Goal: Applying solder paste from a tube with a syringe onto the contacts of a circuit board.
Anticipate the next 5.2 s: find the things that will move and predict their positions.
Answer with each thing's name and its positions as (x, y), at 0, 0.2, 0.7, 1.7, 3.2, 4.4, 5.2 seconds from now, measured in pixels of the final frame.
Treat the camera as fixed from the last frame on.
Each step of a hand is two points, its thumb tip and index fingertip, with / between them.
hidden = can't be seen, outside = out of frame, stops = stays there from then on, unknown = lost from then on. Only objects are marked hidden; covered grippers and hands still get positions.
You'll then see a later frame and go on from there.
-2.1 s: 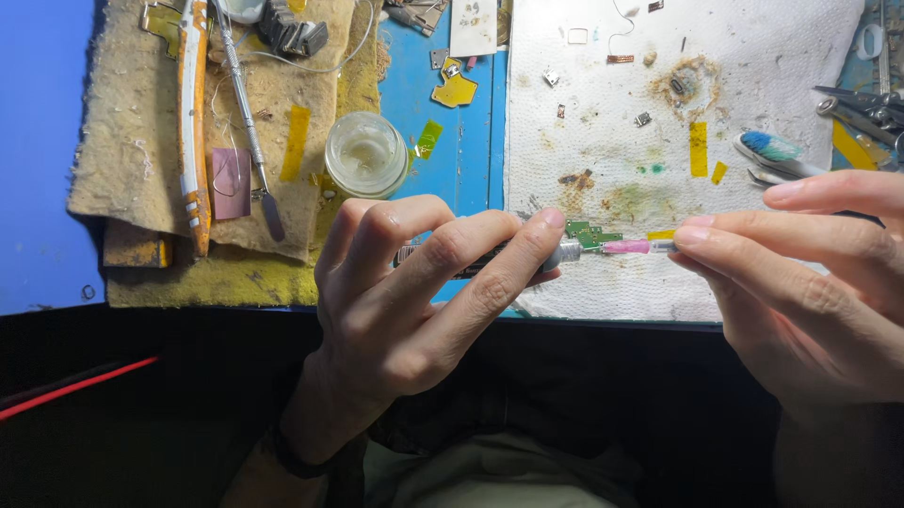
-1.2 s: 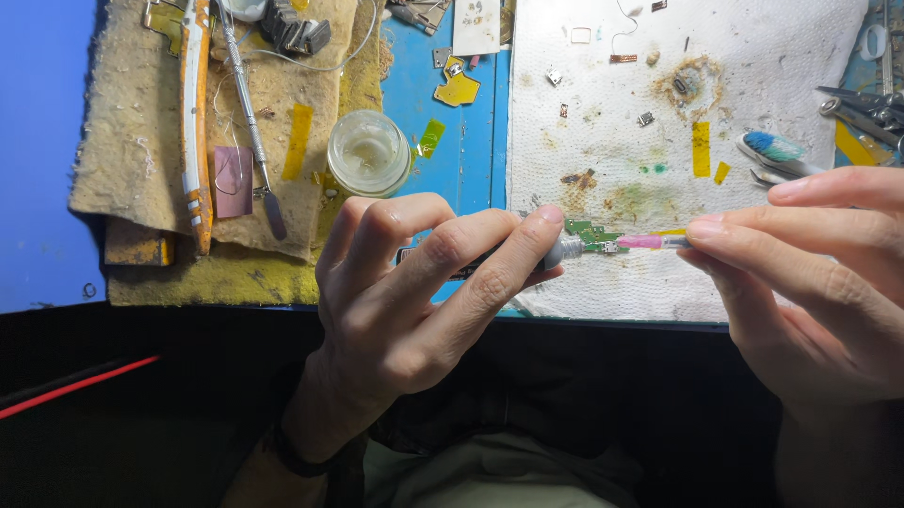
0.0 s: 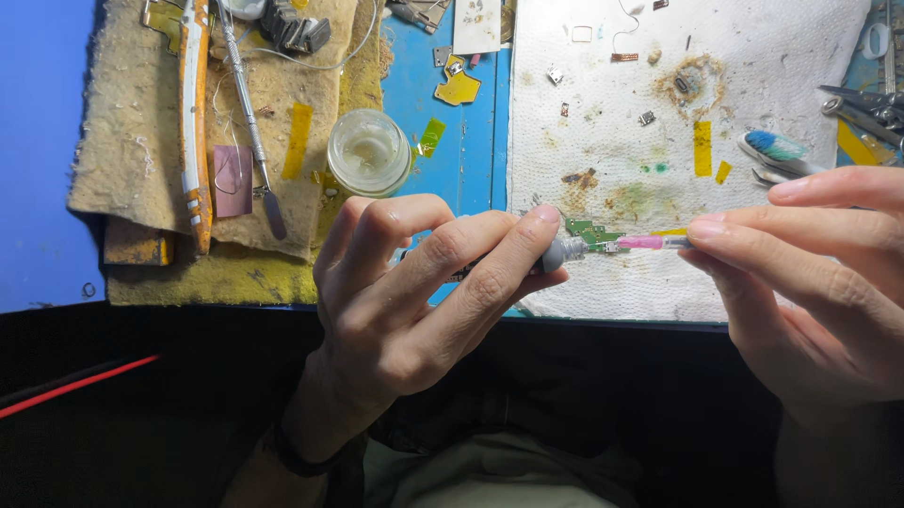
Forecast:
grey solder paste tube: (492, 261) (490, 260) (489, 259) (489, 260) (490, 260) (399, 259) (341, 36)
syringe needle tool with pink hub: (667, 243) (672, 244) (658, 247) (663, 242) (659, 244) (728, 206) (729, 216)
left hand: (562, 250)/(552, 214) (561, 246)/(551, 214) (559, 246)/(554, 213) (554, 247)/(552, 214) (555, 247)/(554, 214) (474, 231)/(411, 189) outside
right hand: (699, 236)/(710, 238) (701, 239)/(716, 241) (695, 247)/(696, 237) (697, 238)/(709, 237) (691, 239)/(701, 238) (754, 203)/(775, 203) (758, 206)/(777, 211)

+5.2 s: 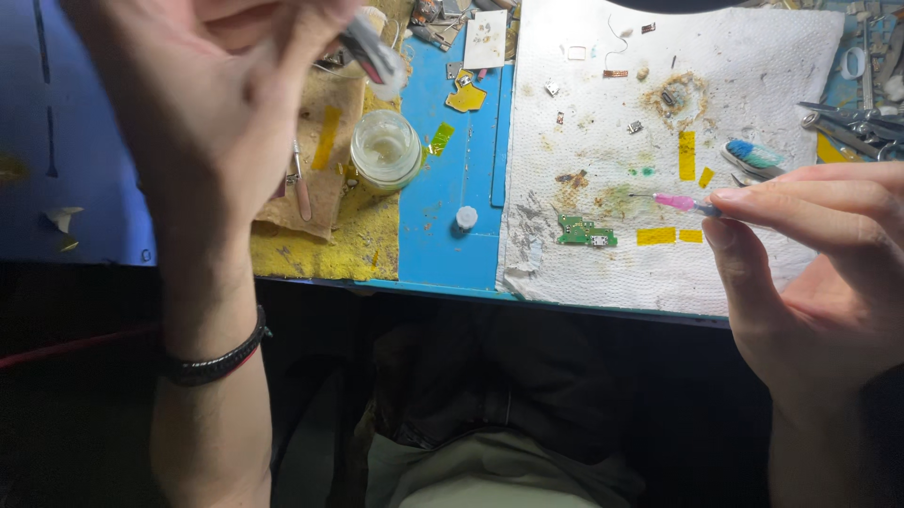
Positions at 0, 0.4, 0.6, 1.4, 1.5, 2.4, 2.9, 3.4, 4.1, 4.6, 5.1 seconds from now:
grey solder paste tube: (364, 45) (424, 58) (417, 56) (421, 90) stops
syringe needle tool with pink hub: (698, 207) (700, 208) (695, 205) (768, 223) (762, 231) (749, 228) (750, 229) (699, 241) (697, 248) stops
small green circuit board: (586, 234) (586, 234) (586, 234) (593, 236) (601, 240) (605, 247) (595, 258) (602, 249) (614, 259) stops
left hand: (396, 3)/outside (462, 50)/(432, 14) (449, 60)/(436, 18) (567, 236)/(574, 224) (574, 231)/(575, 212) (586, 243)/(582, 225) (584, 250)/(563, 249) (595, 232)/(566, 216) stops
right hand: (723, 198)/(739, 202) (724, 199)/(740, 202) (721, 196)/(736, 200) (781, 226)/(792, 224) (774, 234)/(788, 230) (765, 232)/(778, 231) (762, 231)/(776, 229) (729, 245)/(738, 239) (723, 242)/(728, 237) stops

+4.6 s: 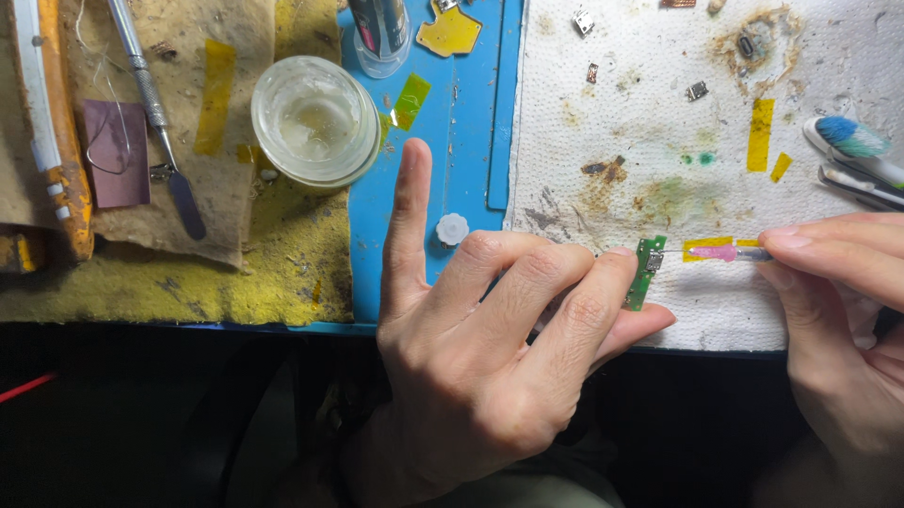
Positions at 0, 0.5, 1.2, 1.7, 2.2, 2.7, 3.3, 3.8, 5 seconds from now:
syringe needle tool with pink hub: (740, 253) (736, 253) (732, 255) (733, 255) (738, 255) (733, 253) (741, 254) (740, 252) (784, 232)
small green circuit board: (644, 274) (644, 274) (643, 275) (645, 274) (645, 276) (645, 275) (644, 277) (642, 276) (625, 296)
left hand: (685, 298)/(621, 258) (684, 306)/(623, 258) (683, 302)/(623, 260) (687, 308)/(625, 260) (686, 307)/(625, 260) (686, 309)/(623, 259) (686, 312)/(626, 260) (686, 312)/(622, 261) (700, 372)/(617, 278)
right hand: (775, 249)/(784, 246) (774, 247)/(781, 248) (766, 251)/(775, 256) (770, 250)/(777, 254) (772, 252)/(780, 253) (770, 247)/(777, 251) (781, 251)/(782, 245) (777, 249)/(782, 246) (822, 232)/(841, 229)

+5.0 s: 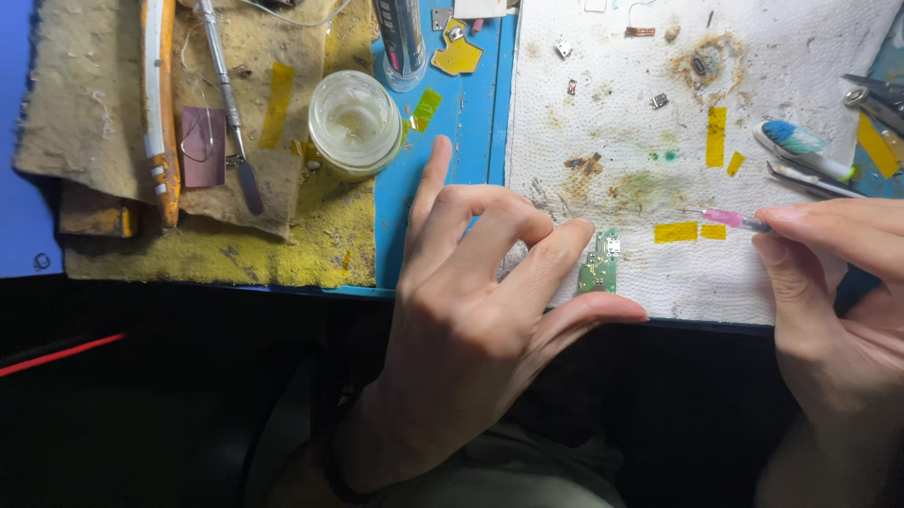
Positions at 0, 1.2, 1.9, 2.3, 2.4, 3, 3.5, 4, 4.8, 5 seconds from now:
grey solder paste tube: (400, 34) (589, 214) (582, 236) (584, 238) (585, 238) (561, 148) (466, 31) (483, 35) (383, 34) (391, 47)
syringe needle tool with pink hub: (744, 222) (833, 261) (791, 254) (773, 248) (770, 250) (802, 234) (766, 207) stops
left hand: (650, 309)/(584, 236) (625, 163)/(673, 162) (592, 181)/(651, 185) (594, 178)/(660, 188) (601, 180)/(657, 189) (599, 145)/(574, 104) (512, 67)/outside (533, 52)/(445, 18) (433, 39)/(328, 10) outside
right hand: (776, 221)/(790, 217) outside (873, 261)/(871, 273) (841, 250)/(850, 266) (839, 256)/(836, 262) (863, 237)/(861, 244) (813, 210)/(826, 209) (808, 212)/(822, 214) stops

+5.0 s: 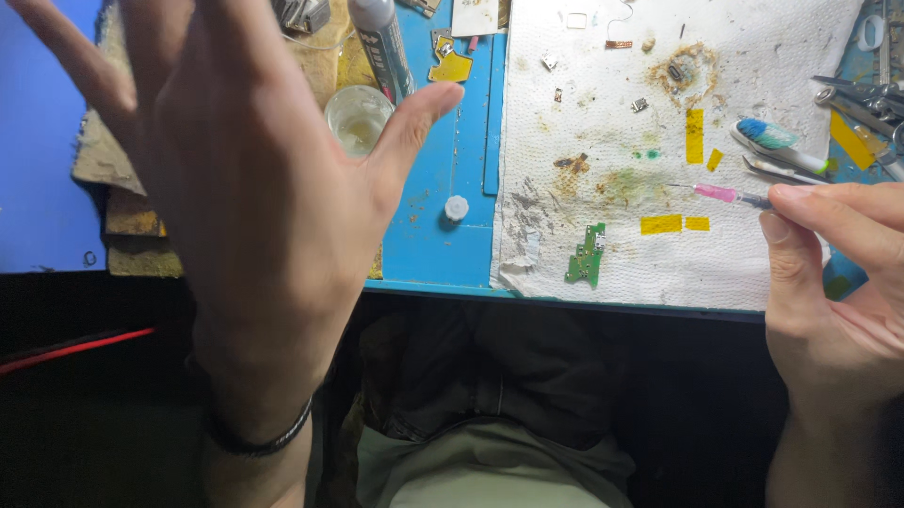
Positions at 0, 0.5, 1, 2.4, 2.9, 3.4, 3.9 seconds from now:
syringe needle tool with pink hub: (739, 198) (730, 205) (736, 212) (693, 250) (692, 250) (711, 262) (687, 250)
small green circuit board: (586, 255) (585, 255) (587, 248) (579, 236) stops
left hand: (341, 11)/(141, 8) (617, 320)/(577, 204) (596, 260)/(549, 229) (583, 225)/(548, 217) (581, 221)/(547, 217) (594, 224)/(546, 220) (593, 228)/(542, 220)
right hand: (783, 200)/(790, 199) (772, 210)/(776, 204) (776, 218)/(778, 210) (749, 243)/(731, 242) (749, 242)/(731, 241) (769, 256)/(749, 249) (744, 246)/(730, 245)

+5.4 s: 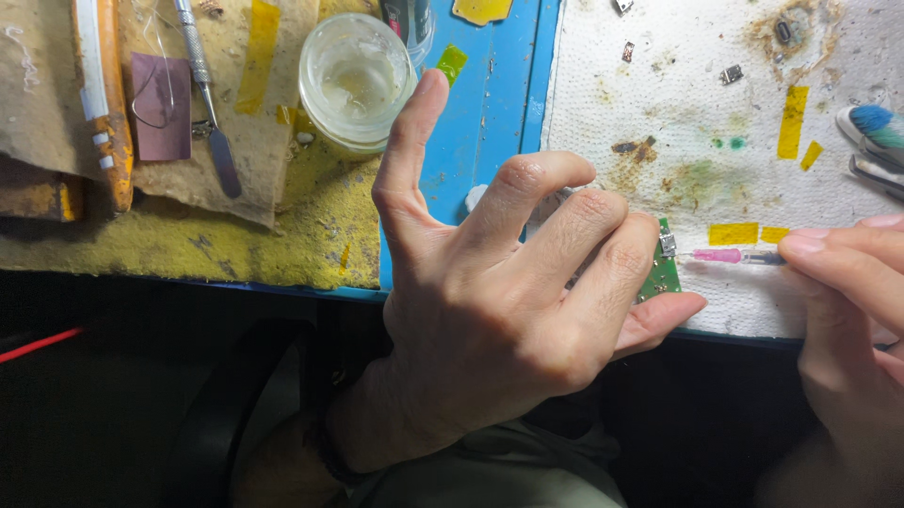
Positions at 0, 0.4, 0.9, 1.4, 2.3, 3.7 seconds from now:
syringe needle tool with pink hub: (744, 257) (757, 256) (780, 258) (772, 252) (757, 241) (765, 242)
left hand: (725, 279)/(616, 230) (726, 278)/(617, 233) (722, 279)/(617, 233) (720, 261)/(641, 231) (700, 256)/(642, 233) (701, 254)/(640, 234)
right hand: (827, 259)/(801, 257) (840, 257)/(811, 255) (854, 252)/(828, 248) unknown

